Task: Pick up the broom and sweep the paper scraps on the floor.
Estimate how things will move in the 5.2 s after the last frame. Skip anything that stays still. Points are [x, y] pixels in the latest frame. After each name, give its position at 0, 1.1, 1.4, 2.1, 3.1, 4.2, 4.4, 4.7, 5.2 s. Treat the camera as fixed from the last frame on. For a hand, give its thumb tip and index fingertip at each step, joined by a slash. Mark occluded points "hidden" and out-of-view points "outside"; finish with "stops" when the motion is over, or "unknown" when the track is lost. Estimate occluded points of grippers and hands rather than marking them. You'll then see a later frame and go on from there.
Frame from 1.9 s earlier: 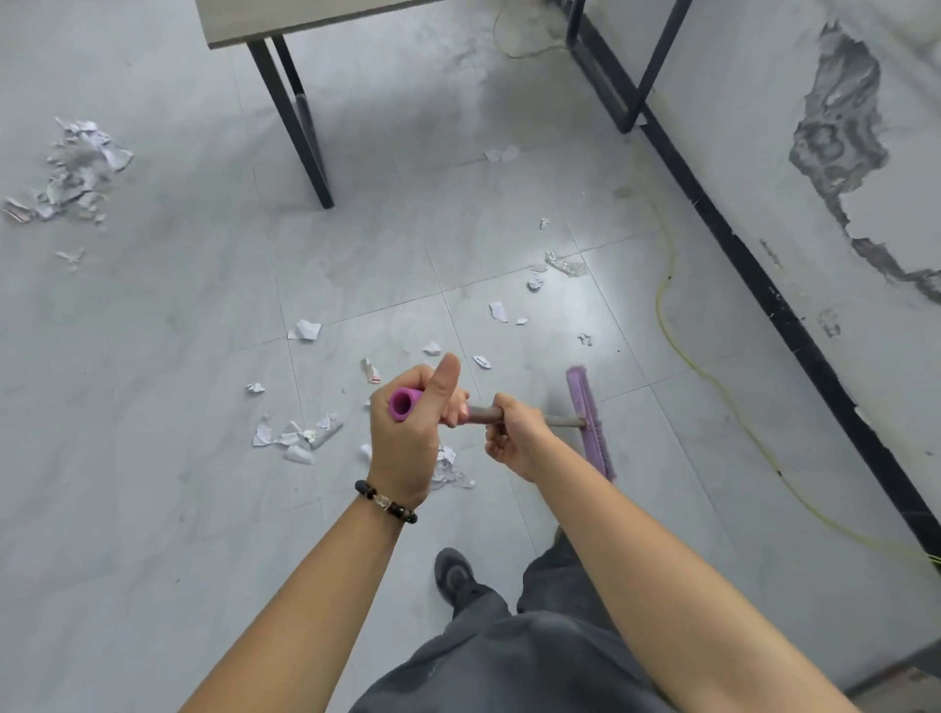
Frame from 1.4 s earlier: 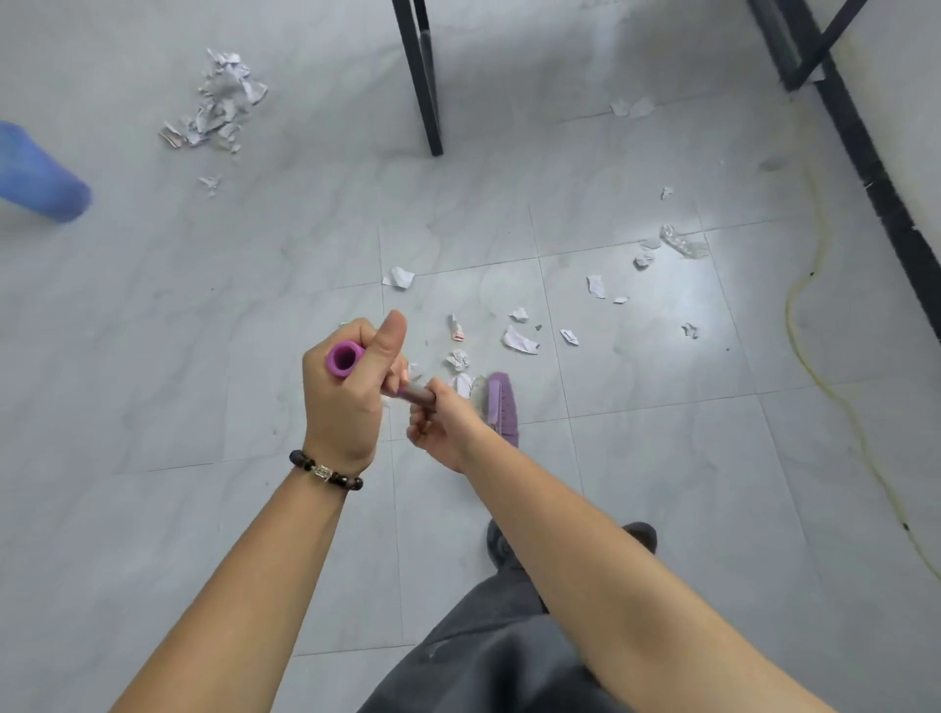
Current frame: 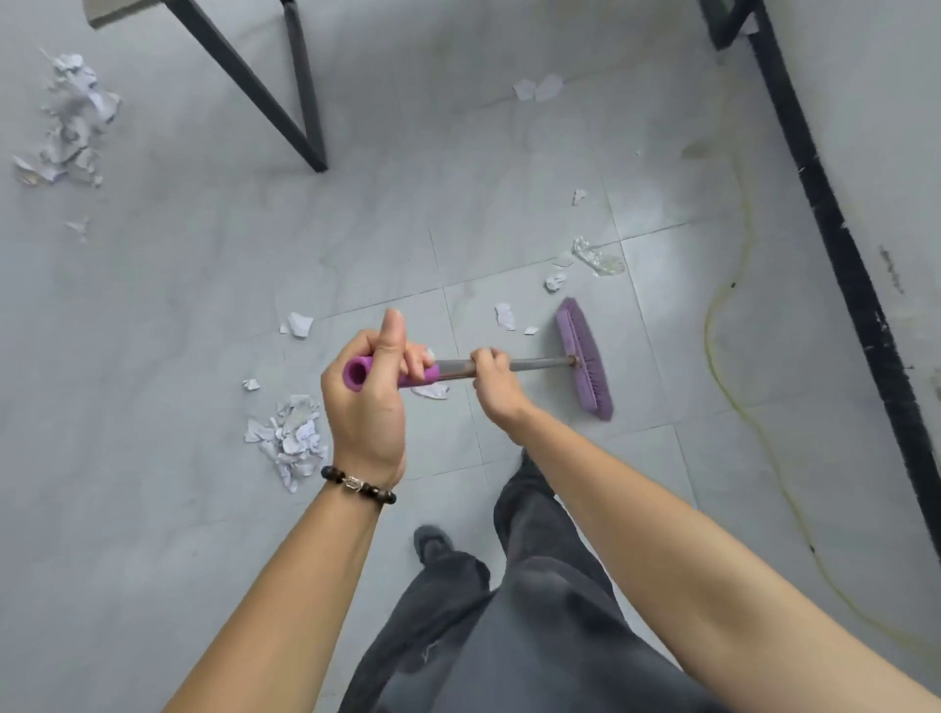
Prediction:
purple broom: [462, 369] [121, 341] outside [513, 45] outside outside outside [47, 110] outside
white paper scraps: [291, 438] [291, 438] [251, 439] [142, 475] stops
left hand: [393, 314]/[406, 370] outside outside outside outside outside outside outside outside
right hand: [474, 352]/[468, 368] [210, 349]/[205, 368] [41, 292]/[73, 324] [531, 60]/[533, 97] outside outside/[237, 46] [188, 29]/[225, 78] [99, 135]/[122, 174] [43, 110]/[84, 155]

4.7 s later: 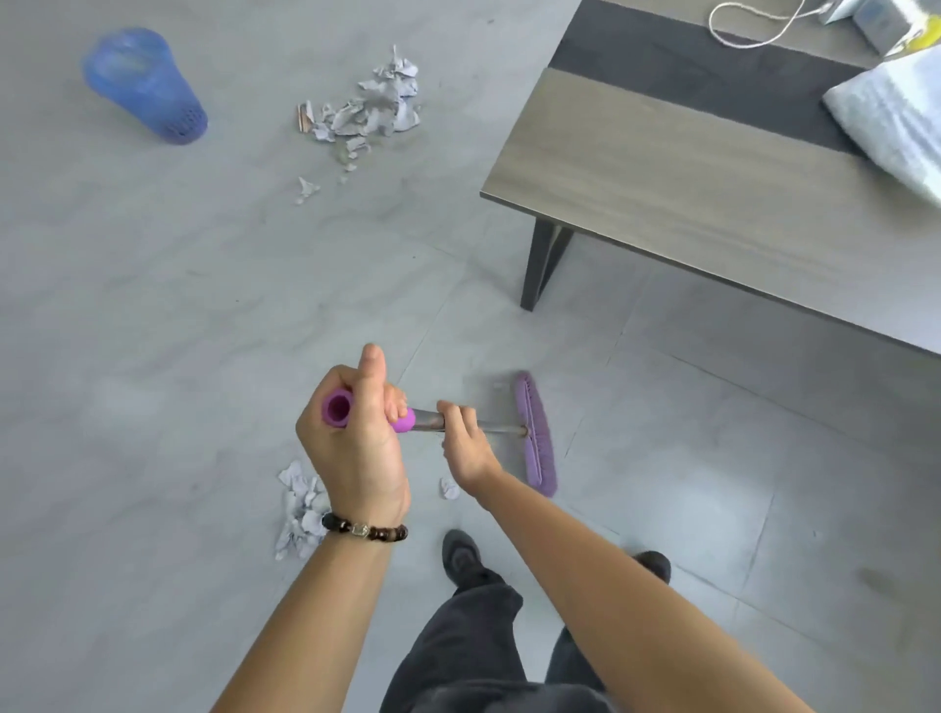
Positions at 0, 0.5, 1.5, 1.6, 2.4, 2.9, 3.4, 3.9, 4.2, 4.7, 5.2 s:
purple broom: [429, 420] [406, 449] [342, 626] [284, 627] outside outside outside outside outside outside outside
white paper scraps: [303, 509] [303, 509] [303, 509] [303, 509] [303, 509] [303, 509] [303, 509] [303, 509] [303, 509] [36, 372] outside
left hand: [371, 349]/[379, 411] [333, 380]/[318, 474] [250, 606]/[209, 707] [169, 601]/[115, 705] outside outside outside outside outside outside outside
right hand: [440, 407]/[421, 413] [424, 408]/[415, 430] [379, 562]/[370, 558] [333, 561]/[332, 561] outside outside outside/[37, 661] outside outside/[9, 636] outside/[15, 324] outside/[40, 298]

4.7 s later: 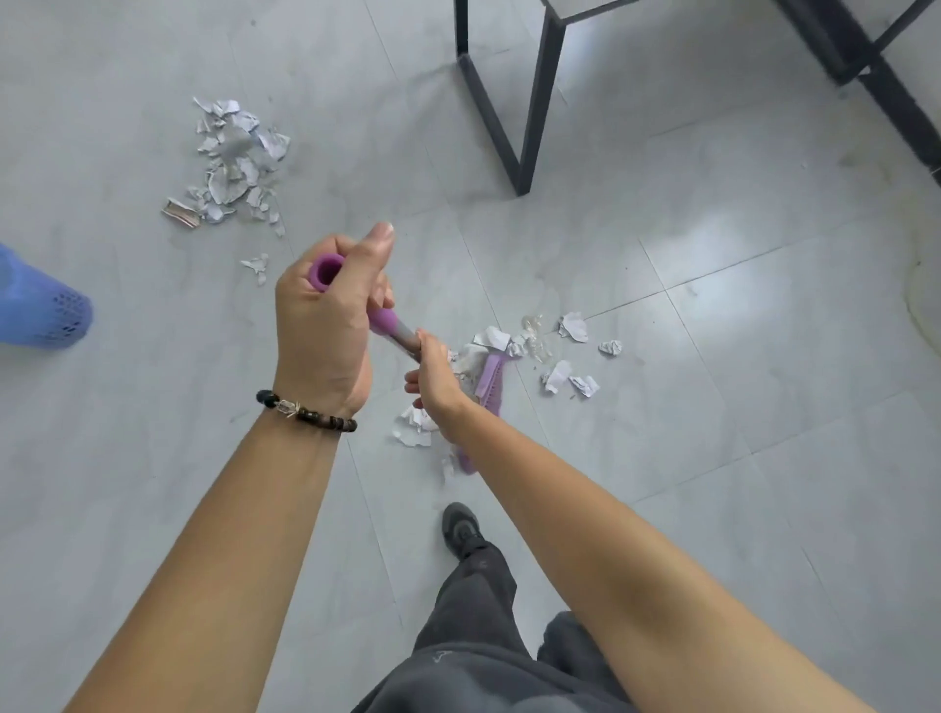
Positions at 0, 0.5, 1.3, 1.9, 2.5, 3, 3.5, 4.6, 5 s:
purple broom: [409, 343] [482, 219] [539, 127] [370, 84] [130, 25] [112, 37] [252, 347] outside outside
white paper scraps: [463, 375] [314, 278] [496, 193] [302, 50] outside outside outside outside outside
left hand: [384, 229]/[364, 285] [461, 61]/[430, 119] outside/[547, 25] outside outside outside [158, 279]/[143, 287] outside outside
right hand: [417, 330]/[406, 359] [499, 211]/[477, 253] [526, 168]/[506, 179] [402, 132]/[395, 150] [189, 77]/[183, 110] [208, 91]/[203, 115] [321, 358]/[324, 366] outside [87, 7]/[98, 28]

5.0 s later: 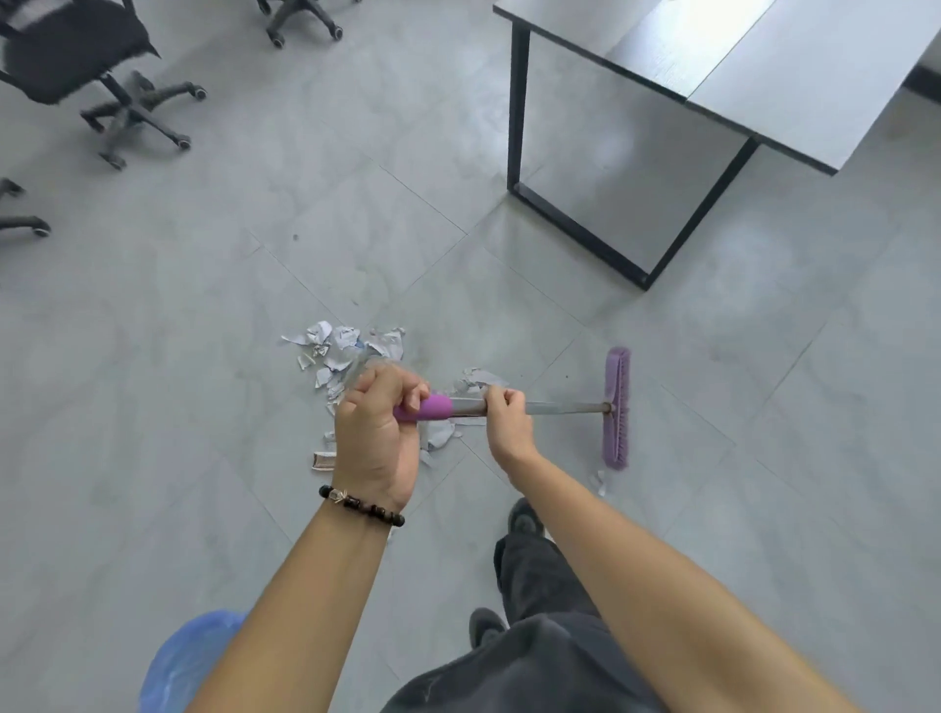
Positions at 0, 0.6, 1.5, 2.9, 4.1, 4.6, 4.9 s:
purple broom: [472, 407] [323, 313] [162, 432] [108, 504] [28, 385] [139, 267] [246, 144]
white paper scraps: [431, 423] [282, 341] [21, 487] [372, 397] stops
left hand: [416, 380]/[398, 401] [287, 250]/[257, 249] [46, 413]/outside outside outside outside outside
right hand: [490, 393]/[487, 403] [346, 318]/[338, 336] [231, 413]/[233, 421] [197, 469]/[217, 463] [133, 399]/[160, 372] [232, 299]/[243, 308] [294, 202]/[310, 211]

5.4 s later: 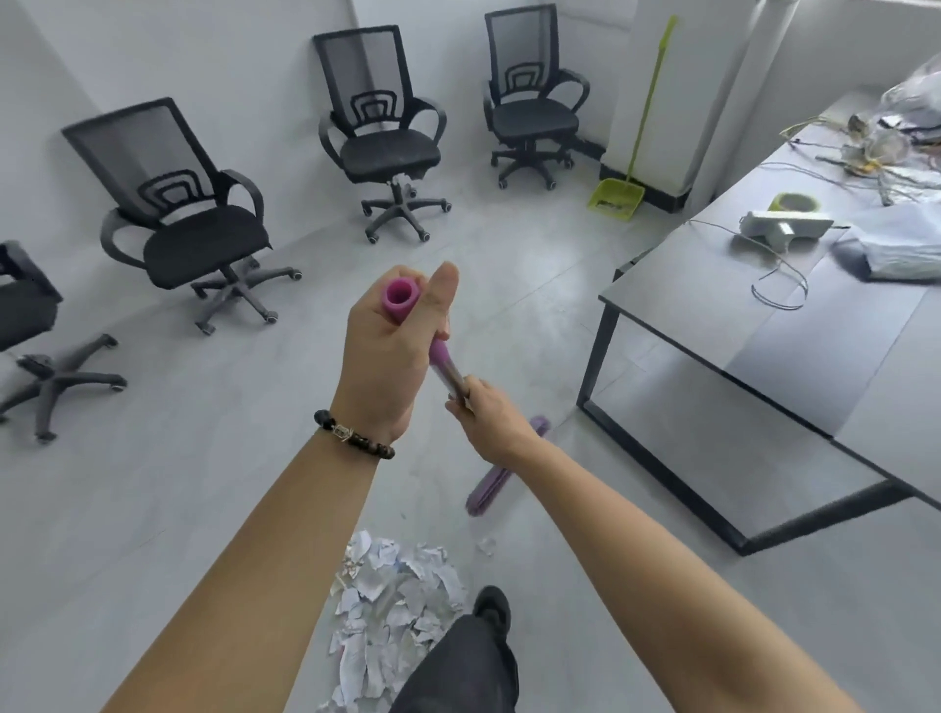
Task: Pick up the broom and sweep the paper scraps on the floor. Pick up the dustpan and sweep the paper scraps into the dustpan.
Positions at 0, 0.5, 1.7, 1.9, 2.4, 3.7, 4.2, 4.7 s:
purple broom: [456, 385] [447, 198] [549, 54] [584, 32] [622, 2] [691, 30] [654, 45] [561, 66]
green long-handled dustpan: [616, 197] [616, 197] [616, 197] [616, 197] [616, 197] [649, 47] [641, 39] [595, 71]
left hand: [449, 270]/[433, 312] [454, 75]/[443, 116] outside outside outside [657, 28]/[662, 35] [672, 28]/[668, 35] [620, 57]/[620, 64]
right hand: [452, 400]/[463, 408] [442, 238]/[451, 245] [542, 96]/[545, 103] [575, 74]/[578, 74] [619, 39]/[620, 39] [684, 35]/[686, 29] [652, 45]/[652, 47] [563, 65]/[561, 69]

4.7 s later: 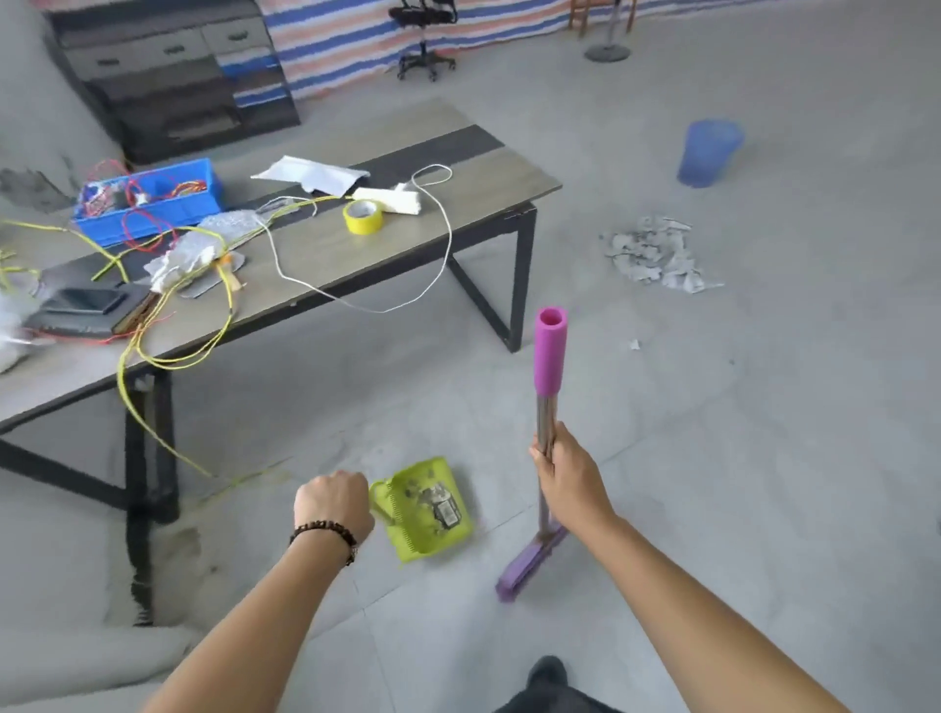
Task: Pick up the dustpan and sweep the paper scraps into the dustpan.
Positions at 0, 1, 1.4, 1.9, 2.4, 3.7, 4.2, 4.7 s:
purple broom: [545, 431] [758, 268] [761, 215] [749, 163] [736, 128] [817, 126] [832, 131] [825, 157]
green long-handled dustpan: [425, 509] [638, 230] [661, 185] [682, 132] [692, 112] [764, 129] [775, 136] [785, 143]
left hand: [350, 506]/[354, 506] [596, 214]/[587, 219] [628, 164]/[619, 167] [664, 113]/[655, 115] [674, 104]/[667, 107] [739, 120]/[731, 124] [758, 139]/[756, 144] [766, 147]/[766, 153]
right hand: [535, 448]/[539, 445] [743, 271]/[745, 271] [748, 223]/[749, 223] [743, 171]/[745, 166] [740, 129]/[747, 120] [825, 139]/[821, 137] [843, 143]/[841, 143] [840, 164]/[827, 175]

